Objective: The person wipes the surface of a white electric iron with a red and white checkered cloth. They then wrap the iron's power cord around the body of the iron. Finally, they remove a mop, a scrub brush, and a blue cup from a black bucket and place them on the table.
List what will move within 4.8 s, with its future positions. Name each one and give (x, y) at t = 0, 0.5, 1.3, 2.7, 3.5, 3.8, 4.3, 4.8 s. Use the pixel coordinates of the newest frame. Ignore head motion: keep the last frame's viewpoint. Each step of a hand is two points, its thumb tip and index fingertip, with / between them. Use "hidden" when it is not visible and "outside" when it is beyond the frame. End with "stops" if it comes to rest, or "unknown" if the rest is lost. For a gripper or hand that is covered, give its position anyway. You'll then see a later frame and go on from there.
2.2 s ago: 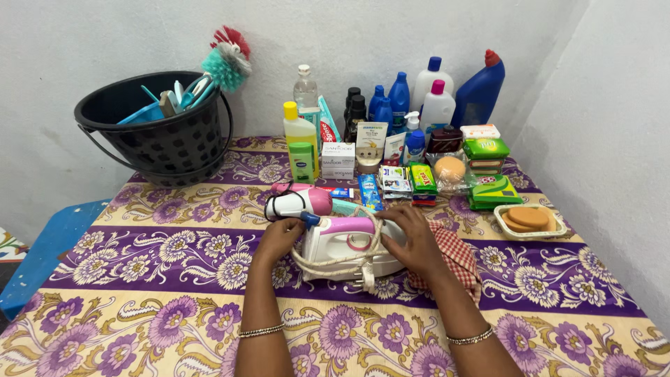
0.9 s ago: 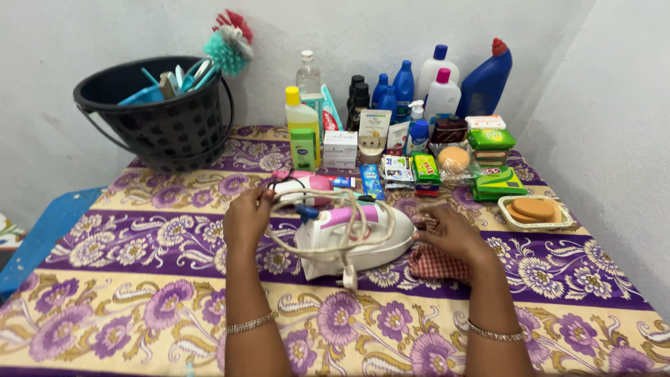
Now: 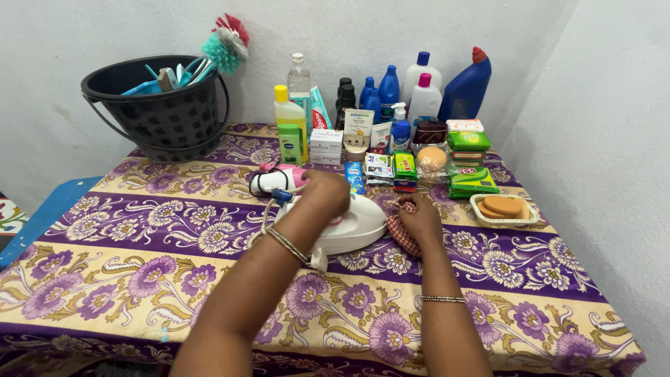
white and pink electric iron: (354, 225) (354, 225) (354, 225) (354, 225) (354, 225) (344, 224) (345, 219) (356, 177)
white iron power cord with plug: (288, 228) (263, 217) (253, 226) (195, 246) (186, 243) stops
left hand: (335, 212)/(334, 193) (226, 179)/(247, 163) (302, 235)/(289, 212) (278, 289)/(272, 277) (318, 210)/(310, 177) (357, 218)/(341, 196) (352, 216)/(331, 192) (346, 179)/(331, 174)

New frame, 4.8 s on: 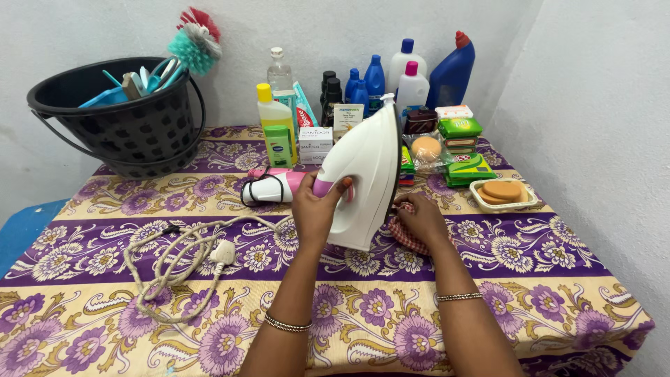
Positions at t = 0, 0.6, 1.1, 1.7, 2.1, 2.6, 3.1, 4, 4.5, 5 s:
white and pink electric iron: (361, 178) (360, 175) (359, 165) (358, 178) (349, 172) (341, 173) (351, 176) (353, 148) (353, 168) (357, 163)
red and white checkered cloth: (406, 232) (413, 193) (346, 250) (352, 266) (378, 163) (354, 162) (358, 239) (359, 165) (345, 225) (372, 191)
left hand: (350, 180)/(331, 176) (357, 189)/(339, 185) (339, 185)/(341, 178) (333, 186)/(339, 189) (332, 188)/(341, 195) (324, 186)/(339, 191) (323, 191)/(340, 189) (318, 191)/(337, 183) (332, 192)/(334, 181) (337, 188)/(331, 173)
right hand: (399, 211)/(398, 202) (424, 177)/(431, 164) (353, 204)/(367, 174) (360, 263)/(355, 234) (398, 157)/(411, 115) (351, 168)/(364, 136) (364, 241)/(381, 211) (319, 205)/(326, 183) (330, 270)/(329, 254) (360, 213)/(365, 190)

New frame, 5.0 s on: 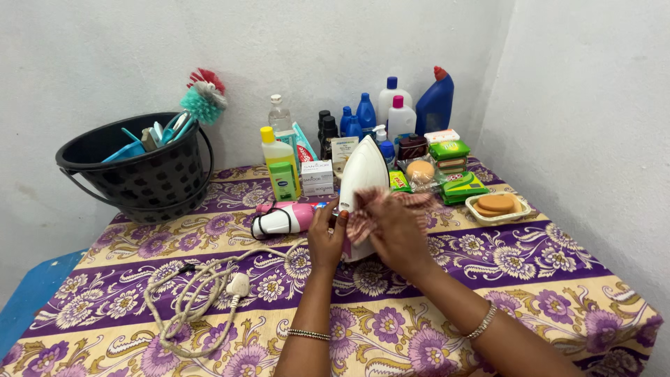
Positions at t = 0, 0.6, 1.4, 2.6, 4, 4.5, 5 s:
white and pink electric iron: (362, 186) (363, 186) (360, 194) (356, 201) (350, 236) (356, 236) (362, 240)
red and white checkered cloth: (379, 212) (400, 232) (379, 251) (397, 249) (377, 217) (392, 275) (380, 180)
left hand: (347, 212)/(339, 199) (345, 212)/(338, 202) (359, 217)/(335, 205) (353, 216)/(328, 211) (315, 219)/(332, 216) (315, 223)/(335, 223) (315, 223)/(330, 214)
right hand: (370, 233)/(372, 211) (357, 241)/(352, 221) (371, 275)/(359, 252) (402, 233)/(395, 222) (386, 184)/(387, 167) (397, 224)/(393, 218) (376, 145)/(368, 148)

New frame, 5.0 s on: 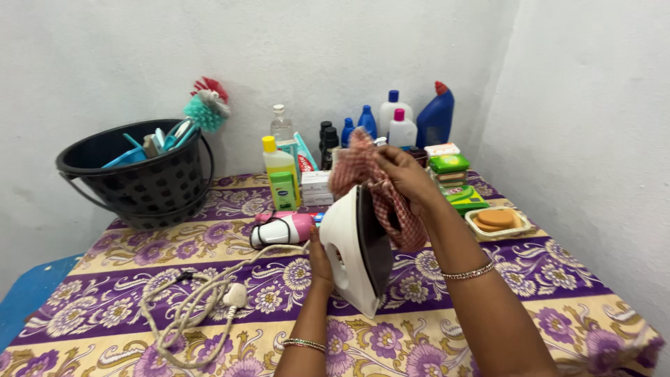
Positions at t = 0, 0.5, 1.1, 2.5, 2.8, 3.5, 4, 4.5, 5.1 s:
white and pink electric iron: (356, 247) (353, 246) (359, 251) (356, 250) (357, 249) (357, 248) (351, 227) (373, 218) (369, 223)
red and white checkered cloth: (377, 188) (403, 265) (406, 281) (415, 277) (387, 230) (395, 265) (412, 258) (420, 257) (434, 261)
left hand: (310, 230)/(325, 221) (306, 228)/(321, 222) (312, 228)/(329, 222) (309, 226)/(328, 226) (312, 226)/(334, 221) (312, 220)/(337, 217) (303, 219)/(327, 216) (346, 222)/(356, 227) (338, 221)/(350, 224)
right hand: (373, 153)/(366, 156) (376, 218)/(366, 224) (369, 240)/(362, 246) (379, 244)/(370, 237) (385, 194)/(367, 200) (401, 257)/(400, 267) (429, 233)/(408, 238) (443, 224)/(419, 227) (455, 218)/(435, 234)

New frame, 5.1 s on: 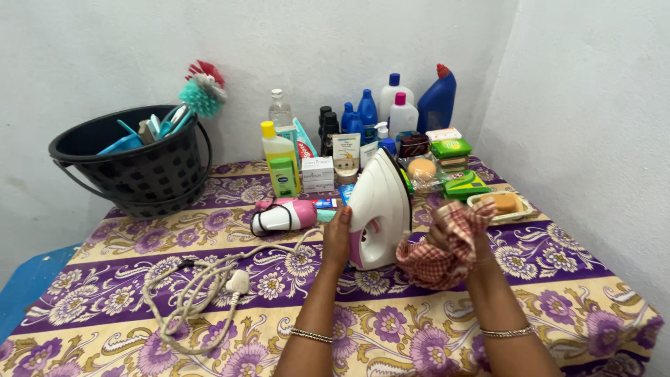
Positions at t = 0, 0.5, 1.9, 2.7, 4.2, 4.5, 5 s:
white and pink electric iron: (378, 209) (380, 176) (381, 216) stops
red and white checkered cloth: (444, 247) (372, 224) (318, 246) (365, 210) (338, 282) (335, 274) (336, 282)
left hand: (347, 208)/(358, 211) (332, 208)/(345, 201) (276, 203)/(276, 206) (382, 179)/(372, 153) (353, 222)/(361, 228) (343, 207)/(350, 204) (350, 210)/(356, 210)
right hand: (466, 204)/(445, 220) (401, 180)/(383, 188) (415, 206)/(410, 194) (411, 206)/(406, 197) (409, 209)/(405, 203) stops

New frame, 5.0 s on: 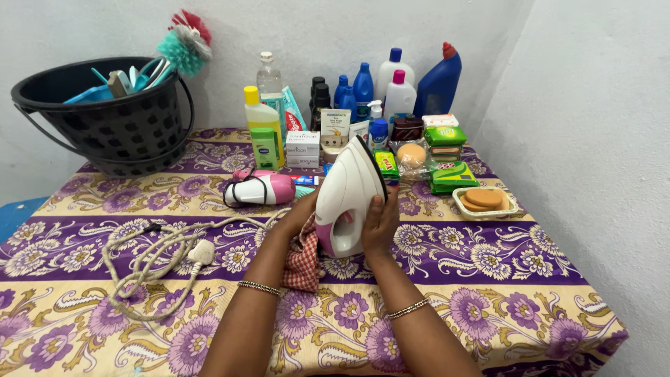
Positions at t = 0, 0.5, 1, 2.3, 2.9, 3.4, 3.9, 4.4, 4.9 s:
white and pink electric iron: (349, 197) (349, 198) (348, 199) (347, 197) (359, 188) (351, 189) (350, 193) (365, 192) (357, 191)
red and white checkered cloth: (301, 262) (306, 258) (304, 257) (302, 227) (339, 215) (311, 242) (314, 261) (324, 176) (299, 244)
left hand: (323, 190)/(331, 190) (319, 194)/(327, 199) (319, 201)/(328, 201) (315, 177)/(322, 178) (355, 192)/(326, 163) (336, 227)/(310, 213) (311, 244)/(313, 237) (361, 161)/(343, 134) (334, 188)/(312, 173)

